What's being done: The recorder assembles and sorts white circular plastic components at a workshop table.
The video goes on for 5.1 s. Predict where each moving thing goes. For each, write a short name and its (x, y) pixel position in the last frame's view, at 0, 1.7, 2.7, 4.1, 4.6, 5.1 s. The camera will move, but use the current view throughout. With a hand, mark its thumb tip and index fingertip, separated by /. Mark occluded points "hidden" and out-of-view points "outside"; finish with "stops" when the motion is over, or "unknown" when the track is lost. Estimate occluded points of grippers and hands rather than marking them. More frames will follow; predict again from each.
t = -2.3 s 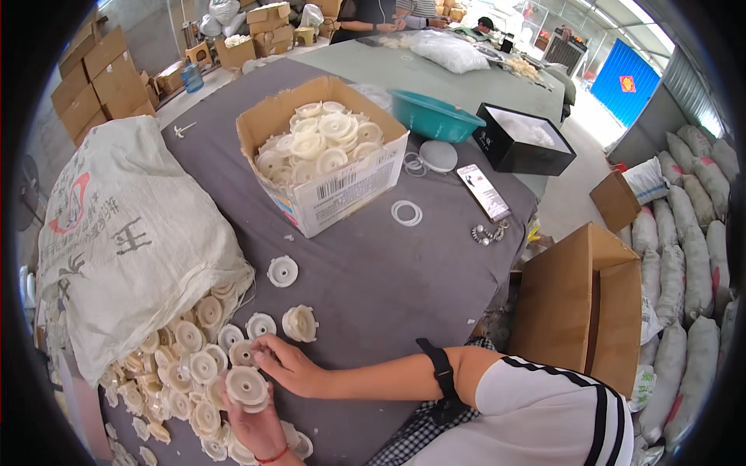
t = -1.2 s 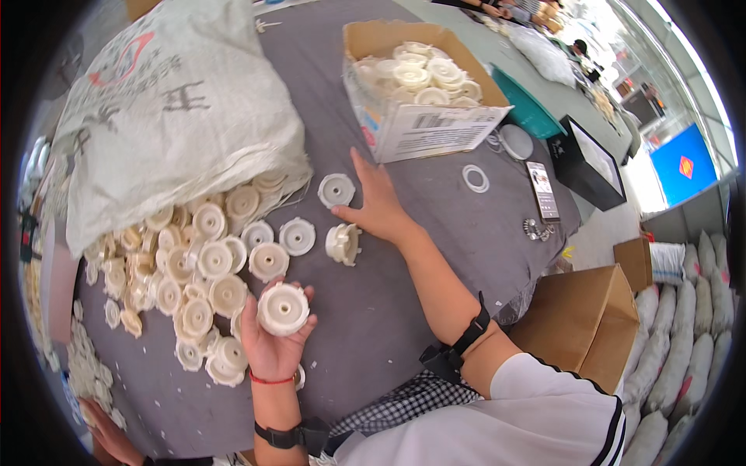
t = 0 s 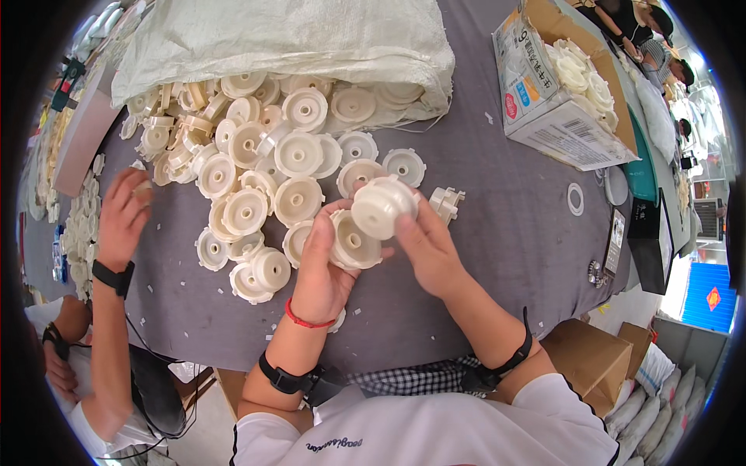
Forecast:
stack of white plastic wheels: (353, 241) (358, 236) (346, 243) (336, 233) (347, 248) (366, 246)
cream plastic wheel: (450, 204) (450, 204) (500, 222) hidden hidden hidden
white plastic wheel: (438, 204) (438, 204) (438, 204) (438, 204) (438, 204) (453, 229)
left hand: (322, 216)/(353, 200) (321, 219)/(362, 194) (335, 215)/(358, 202) (309, 209)/(352, 197) (311, 210)/(367, 215) (337, 218)/(377, 208)
right hand: (393, 222)/(375, 179) (638, 371)/(646, 371) (504, 224)/(506, 198) (592, 325)/(599, 322) (609, 358)/(616, 359) (424, 245)/(447, 197)

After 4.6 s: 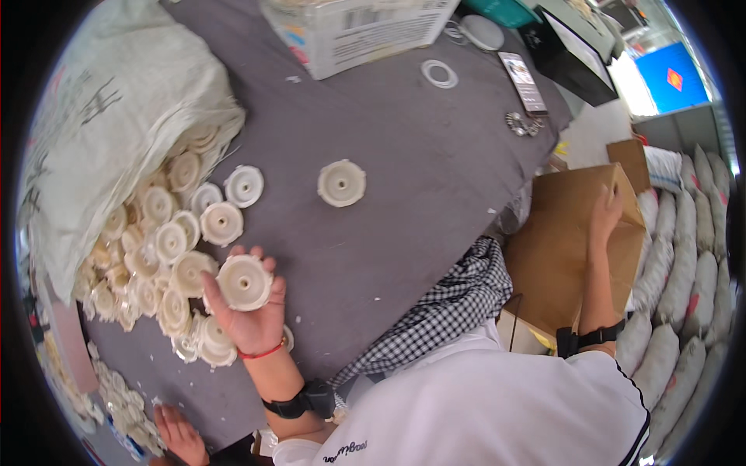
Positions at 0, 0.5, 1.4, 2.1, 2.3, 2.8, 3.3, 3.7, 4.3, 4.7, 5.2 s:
stack of white plastic wheels: (244, 282) (251, 271) (150, 333) (147, 353) (151, 344) (164, 332) (206, 273) (240, 240) (246, 245) (248, 252) (243, 256)
cream plastic wheel: hidden hidden (256, 287) (356, 159) (389, 129) (263, 211) (229, 222) hidden hidden hidden hidden
left hand: (200, 277)/(237, 248) (215, 270)/(239, 237) (143, 369)/(128, 317) (142, 388)/(123, 340) (143, 380)/(127, 327) (146, 355)/(142, 298) (196, 274)/(188, 243) (246, 262)/(218, 222) (198, 275)/(216, 216) (214, 285)/(226, 216) (214, 286)/(230, 221)
right hand: (598, 189)/(608, 186) (285, 238)/(270, 188) (266, 307)/(229, 267) (338, 170)/(338, 145) (361, 138)/(373, 107) (256, 222)/(245, 182) (223, 234)/(213, 186) (255, 209)/(228, 181) (262, 193)/(232, 181) (266, 204)/(227, 201) (248, 216)/(224, 187)

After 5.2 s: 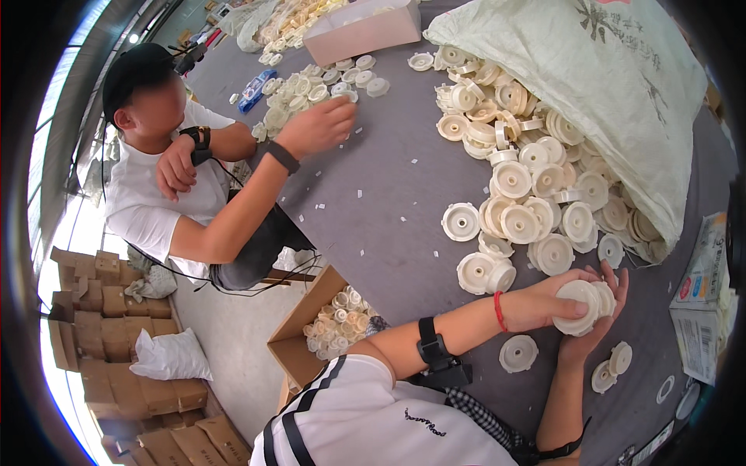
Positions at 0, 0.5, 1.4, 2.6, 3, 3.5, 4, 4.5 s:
stack of white plastic wheels: (582, 306) (549, 300) hidden hidden hidden hidden hidden hidden
left hand: (584, 306)/(601, 285) (539, 316)/(567, 261) (401, 275)/(393, 251) (513, 326)/(529, 268) (542, 291)/(550, 234) (555, 247)/(552, 213) (554, 227)/(556, 218) (548, 218)/(550, 215)
right hand: (621, 320)/(617, 267) (609, 297)/(605, 277) (580, 278)/(580, 279) (589, 276)/(588, 271) (588, 278)/(586, 274) (581, 292)/(592, 281) (422, 349)/(423, 335) (436, 328)/(442, 310)

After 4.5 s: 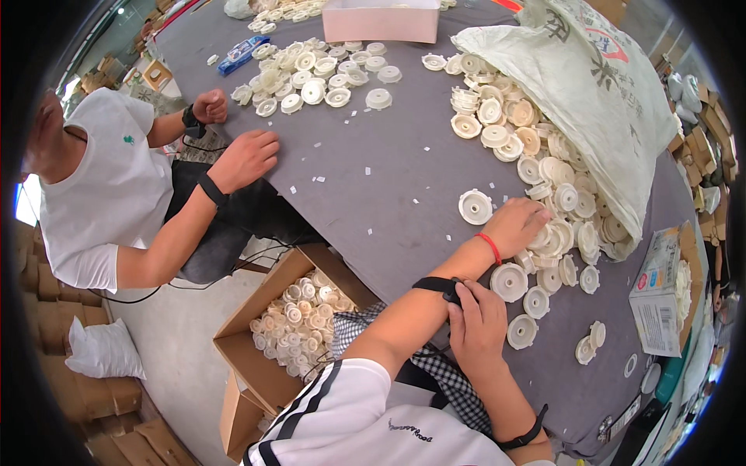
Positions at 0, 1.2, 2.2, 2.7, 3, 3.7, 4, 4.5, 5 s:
pair of white plastic wheels: (591, 341) (591, 341) (589, 339) (586, 336) (584, 330) (579, 284) (578, 281) (577, 282) (573, 291)
white plastic wheel: (434, 62) (420, 59) (440, 95) (491, 148) (492, 152) (486, 185) (493, 189) stops
left hand: (544, 213)/(539, 213) (415, 55)/(411, 62) (446, 98)/(445, 103) (500, 160)/(498, 155) (486, 165)/(479, 142) (501, 199)/(493, 169) (510, 205)/(498, 174) (511, 206)/(500, 174) (503, 204)/(499, 175)
right hand: (449, 308)/(461, 288) (600, 347)/(599, 334) (599, 344)/(593, 334) (594, 336)/(593, 327) (586, 326)/(591, 317) (582, 274)/(586, 265) (577, 274)/(582, 266) stops

